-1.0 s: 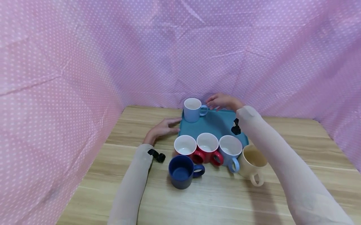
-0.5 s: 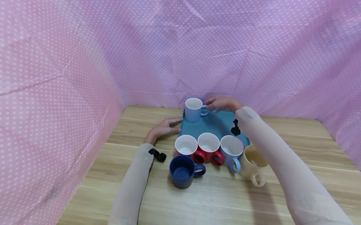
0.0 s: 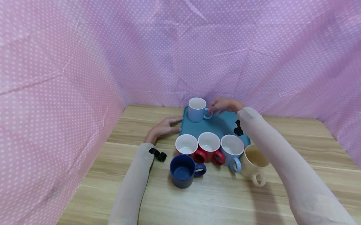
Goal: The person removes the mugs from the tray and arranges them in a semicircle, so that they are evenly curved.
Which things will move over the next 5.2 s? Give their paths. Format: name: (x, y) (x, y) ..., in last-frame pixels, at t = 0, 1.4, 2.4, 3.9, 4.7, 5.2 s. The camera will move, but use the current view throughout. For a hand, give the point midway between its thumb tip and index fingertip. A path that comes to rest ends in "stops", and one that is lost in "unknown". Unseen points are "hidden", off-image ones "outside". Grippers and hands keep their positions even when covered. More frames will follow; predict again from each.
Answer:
light blue mug with white interior: (197, 110) (202, 111) (237, 111) (278, 151) (284, 167) (282, 176)
right hand: (208, 113) (213, 111) (249, 112) (301, 158) (305, 189) (309, 198)

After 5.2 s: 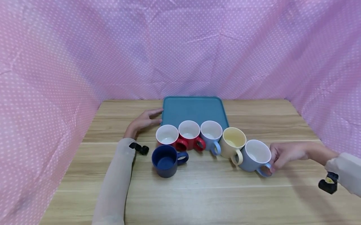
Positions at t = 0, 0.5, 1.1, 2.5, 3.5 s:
light blue mug with white interior: (255, 156) (251, 160) (251, 160) (249, 164) (249, 164)
right hand: (278, 173) (270, 176) (257, 161) (256, 158) (243, 124)

